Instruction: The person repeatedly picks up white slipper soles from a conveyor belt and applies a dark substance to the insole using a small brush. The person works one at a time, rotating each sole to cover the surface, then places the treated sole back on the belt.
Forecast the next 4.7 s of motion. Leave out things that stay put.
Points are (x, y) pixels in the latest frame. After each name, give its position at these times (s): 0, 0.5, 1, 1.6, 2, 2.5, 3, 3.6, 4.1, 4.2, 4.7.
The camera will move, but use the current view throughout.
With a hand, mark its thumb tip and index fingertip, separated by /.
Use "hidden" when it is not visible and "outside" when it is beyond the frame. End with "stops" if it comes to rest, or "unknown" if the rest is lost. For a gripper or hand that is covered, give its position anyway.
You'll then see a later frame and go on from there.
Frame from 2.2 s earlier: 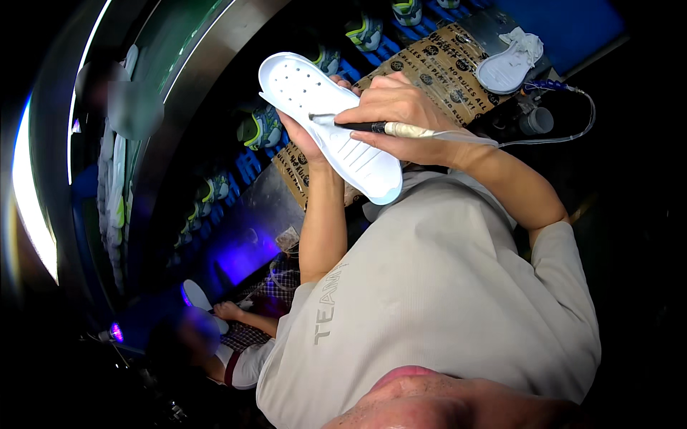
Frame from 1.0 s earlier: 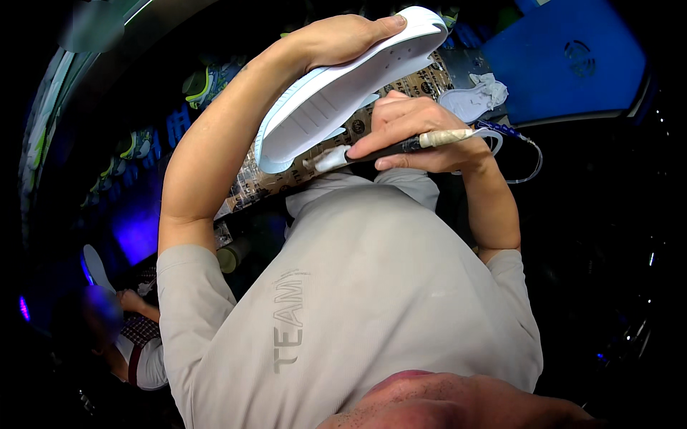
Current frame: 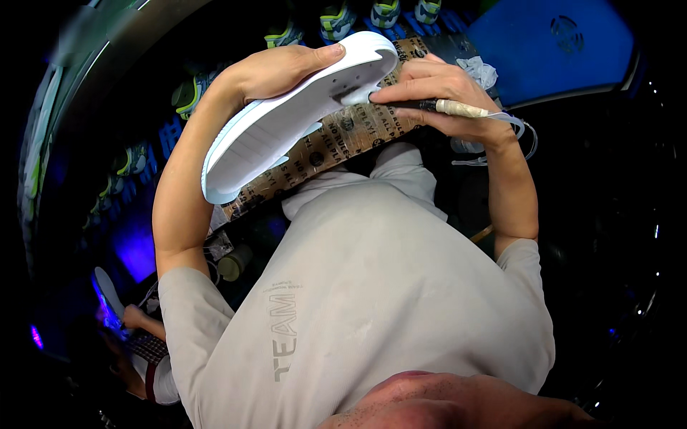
black-handled glue brush with tube: (408, 104) (481, 107) (451, 137) (413, 106) (385, 104) (339, 73) (352, 73) (355, 100) (360, 128) (364, 148) (380, 146)
white shoe sole: (295, 116) (291, 63) hidden hidden hidden hidden hidden hidden hidden hidden hidden
white shoe sole with green heel: hidden hidden hidden (41, 150) (281, 154) (315, 113) (306, 96) (279, 61) (301, 51) (309, 59) (329, 100)
left hand: (348, 52)/(327, 75) outside unknown
right hand: (398, 126)/(378, 110) (490, 131)/(465, 98) (453, 150)/(435, 128) (413, 119)/(393, 103) (397, 103)/(377, 96) (339, 68)/(321, 65) (354, 76)/(333, 71) (360, 102)/(338, 97) (356, 150)/(334, 134) (358, 161)/(335, 146) (373, 156)/(348, 142)

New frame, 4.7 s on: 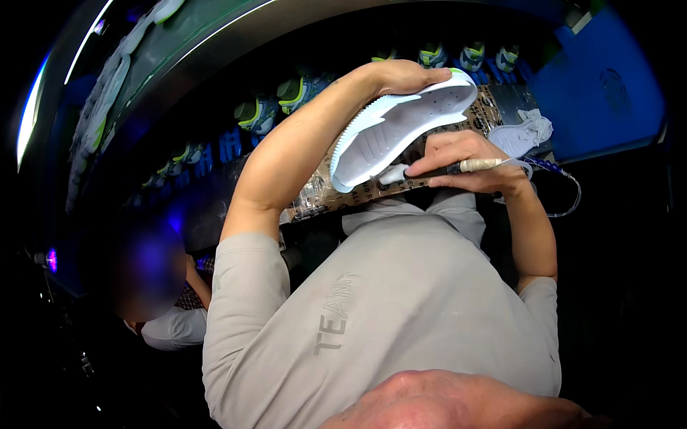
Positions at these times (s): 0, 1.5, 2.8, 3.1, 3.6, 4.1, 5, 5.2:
black-handled glue brush with tube: (436, 171) (497, 97) (501, 127) (457, 133) (448, 116) (471, 140) (472, 168) (462, 174)
white shoe sole with green heel: (397, 127) outside hidden hidden hidden hidden hidden hidden
white shoe sole: hidden hidden (285, 129) (399, 174) (400, 131) (396, 78) (429, 128) (410, 136)
left hand: (452, 74)/(440, 91) outside (185, 108)/(220, 67) (346, 135)/(397, 123) (362, 87)/(397, 77) (337, 37)/(410, 31) (490, 81)/(467, 98) (475, 95)/(453, 110)
right hand: (430, 178)/(411, 163) (494, 115)/(485, 87) (508, 131)/(495, 118) (456, 139)/(442, 126) (439, 128)/(433, 107) (460, 158)/(455, 138) (460, 179)/(447, 161) (455, 184)/(440, 170)

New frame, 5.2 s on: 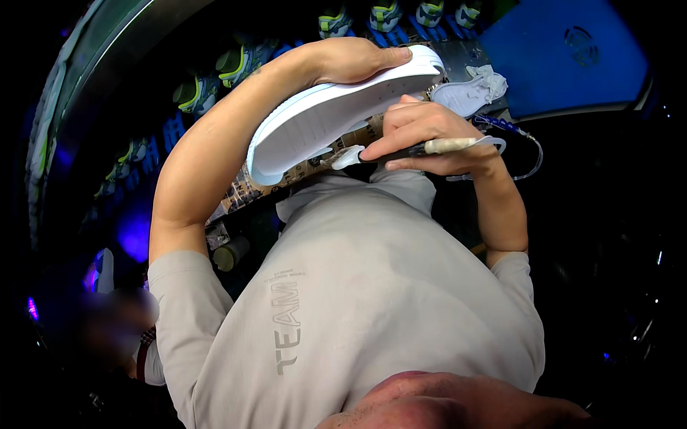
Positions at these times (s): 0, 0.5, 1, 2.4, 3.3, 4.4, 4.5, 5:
black-handled glue brush with tube: (397, 153) (392, 136) (401, 110) (414, 100) (309, 86) (339, 143) (334, 140) (342, 132)
white shoe sole: (338, 110) (298, 123) (265, 112) hidden hidden hidden hidden hidden
white shoe sole with green heel: hidden hidden hidden (101, 165) (289, 123) (255, 79) (270, 80) (302, 113)
left hand: (415, 58)/(392, 76) (357, 64)/(344, 85) (301, 45)/(306, 75) (69, 237)/(67, 200) (241, 107)/(279, 87) (193, 36)/(273, 17) (206, 15)/(290, 8) (348, 35)/(341, 63)
right hand: (390, 165)/(369, 150) (382, 145)/(360, 129) (394, 131)/(373, 115) (432, 106)/(412, 91) (320, 81)/(300, 82) (340, 155)/(318, 140) (334, 162)/(311, 146) (339, 158)/(317, 146)

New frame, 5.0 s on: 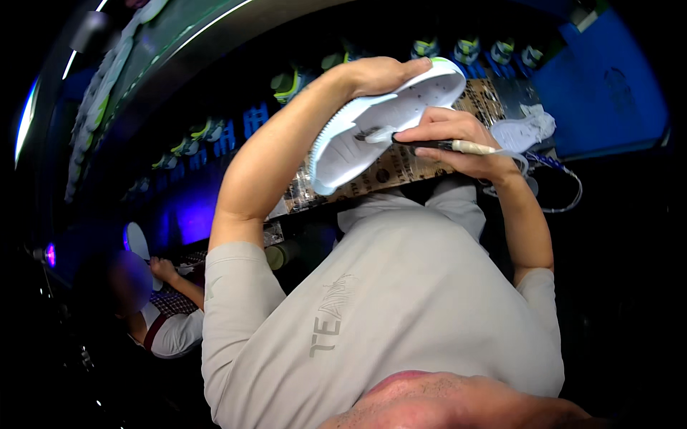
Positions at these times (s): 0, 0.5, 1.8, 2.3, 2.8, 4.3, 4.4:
black-handled glue brush with tube: (423, 142) (443, 125) (512, 103) (521, 87) (517, 137) (533, 59) (546, 55)
white shoe sole with green heel: (378, 123) (365, 118) outside stops
white shoe sole: hidden hidden hidden outside outside (428, 37) (441, 23)
left hand: (429, 60)/(416, 84) (412, 66)/(388, 83) outside outside outside outside outside
right hand: (418, 163)/(400, 150) (438, 145)/(421, 128) (506, 117)/(495, 96) (520, 92)/(508, 77) (513, 140)/(508, 121) (527, 70)/(517, 37) (538, 71)/(526, 38)

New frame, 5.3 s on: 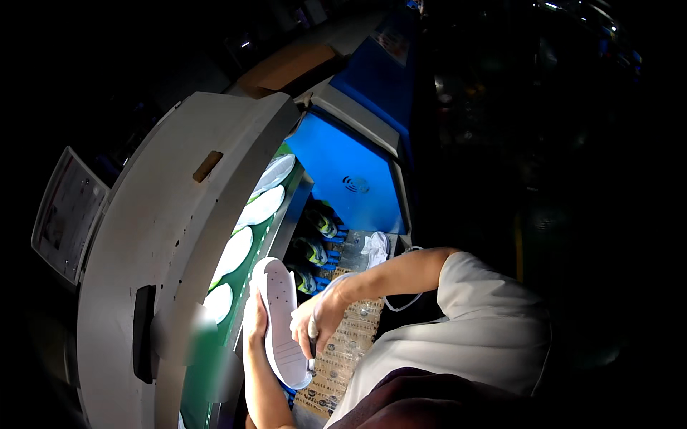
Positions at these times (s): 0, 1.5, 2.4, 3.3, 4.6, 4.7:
black-handled glue brush with tube: (312, 345) (318, 307) (346, 291) (302, 310) (312, 321) (324, 331)
white shoe sole: (281, 322) (301, 357) hidden hidden hidden hidden
white shoe sole with green heel: hidden hidden hidden (316, 350) (288, 340) (285, 341)
left hand: (251, 282)/(259, 284) (270, 323)/(289, 326) (207, 398)/(200, 408) (285, 363)/(293, 338) (258, 350)/(267, 324) (254, 348)/(266, 323)
right hand: (318, 349)/(309, 355) (326, 312)/(313, 318) (350, 295)/(342, 296) (300, 310)/(297, 314) (317, 323)/(311, 326) (327, 334)/(320, 337)

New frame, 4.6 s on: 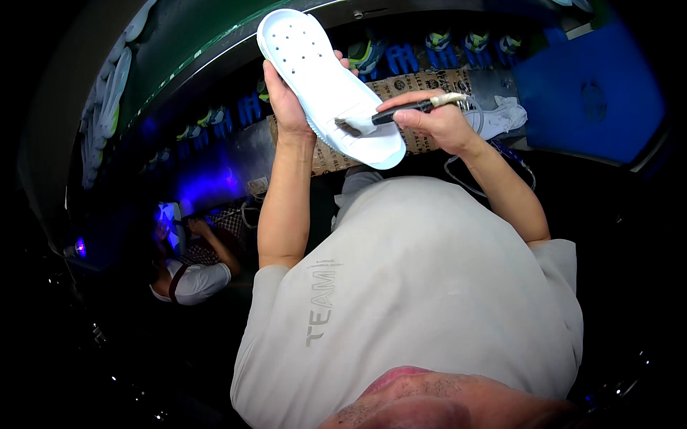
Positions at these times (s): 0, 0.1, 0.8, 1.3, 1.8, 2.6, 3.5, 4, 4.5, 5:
black-handled glue brush with tube: (397, 112) (397, 143) (378, 133) (401, 115) (410, 75) (425, 96) (370, 101) (340, 85) (347, 112) (360, 143)
white shoe sole with green heel: (328, 90) (324, 88) (340, 110) (315, 122) (245, 73) hidden hidden hidden hidden hidden
white shoe sole with green heel: hidden hidden hidden hidden hidden hidden (308, 144) (318, 121) (311, 120) (294, 111)
left hand: (270, 65)/(325, 42) (266, 59)/(327, 39) (369, 43)/(370, 49) (342, 60)/(336, 68) (207, 2)/(250, 2) (122, 125)/(111, 135) (254, 128)/(303, 101) (272, 109)/(303, 82) (254, 104)/(298, 74) (226, 92)/(277, 58)
right hand: (402, 122)/(386, 113) (398, 152)/(381, 140) (380, 148)/(354, 141) (397, 128)/(372, 120) (416, 104)/(391, 75) (428, 105)/(413, 88) (371, 98)/(356, 93) (347, 84)/(328, 81) (355, 109)/(336, 105) (362, 142)/(345, 135)

